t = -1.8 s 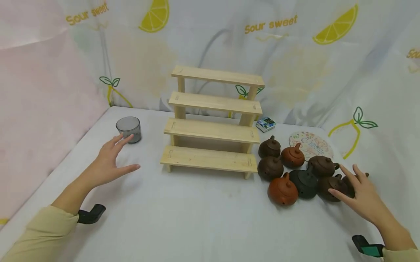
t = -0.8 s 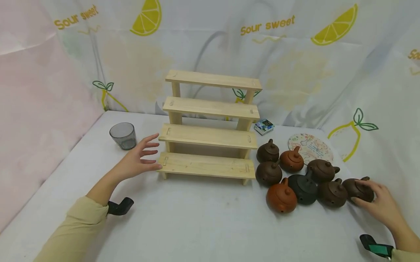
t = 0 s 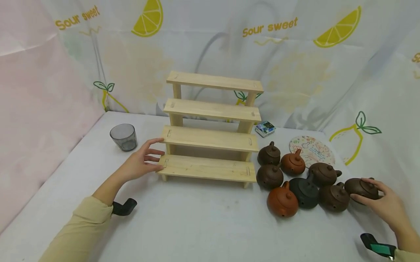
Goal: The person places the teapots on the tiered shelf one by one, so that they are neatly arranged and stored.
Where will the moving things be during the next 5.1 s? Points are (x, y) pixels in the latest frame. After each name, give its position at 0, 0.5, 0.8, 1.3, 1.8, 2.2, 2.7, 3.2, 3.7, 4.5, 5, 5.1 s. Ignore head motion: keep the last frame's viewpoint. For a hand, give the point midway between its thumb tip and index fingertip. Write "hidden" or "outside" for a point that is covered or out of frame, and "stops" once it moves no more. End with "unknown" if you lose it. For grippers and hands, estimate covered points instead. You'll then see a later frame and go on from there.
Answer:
brown clay teapot: (361, 190) (356, 176) (341, 166) (314, 150) (294, 138) (280, 127) (260, 111) (236, 98) (209, 86) (193, 71) stops
right hand: (356, 186) (353, 173) (336, 163) (308, 149) (288, 137) (273, 126) (252, 111) (227, 97) (200, 84) (187, 68) (189, 70) (190, 70)

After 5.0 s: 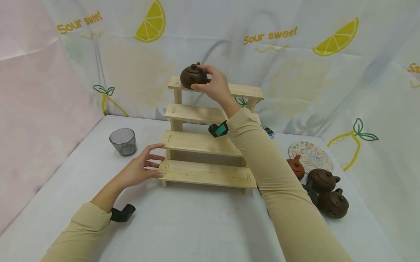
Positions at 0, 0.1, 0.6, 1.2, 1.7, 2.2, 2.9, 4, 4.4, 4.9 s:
right hand: (191, 75) (192, 75) (212, 77) (240, 95) (263, 110) (289, 127) (309, 154) (335, 184) (338, 193) (334, 197)

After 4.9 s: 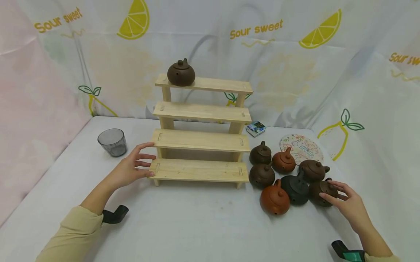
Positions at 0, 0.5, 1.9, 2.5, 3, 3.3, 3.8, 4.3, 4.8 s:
brown pear-shaped clay teapot: (323, 193) (323, 193) (314, 158) (290, 138) (278, 123) (270, 115) (251, 100) (236, 87) (229, 79)
right hand: (323, 187) (322, 187) (311, 152) (287, 130) (274, 115) (266, 107) (247, 92) (231, 79) (224, 69)

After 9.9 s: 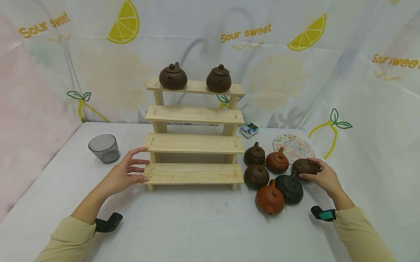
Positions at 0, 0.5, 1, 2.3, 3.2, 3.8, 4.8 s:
squat brown clay teapot: (305, 169) (305, 169) (308, 159) (276, 127) (241, 117) (217, 114) (175, 110)
right hand: (300, 166) (301, 166) (305, 156) (273, 124) (236, 113) (211, 111) (169, 107)

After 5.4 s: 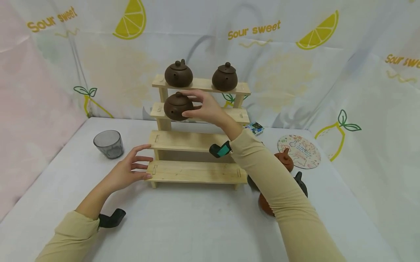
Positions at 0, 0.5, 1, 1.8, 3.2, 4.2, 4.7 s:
right hand: (178, 102) (195, 105) (218, 110) (246, 125) (289, 164) (293, 185) (291, 184)

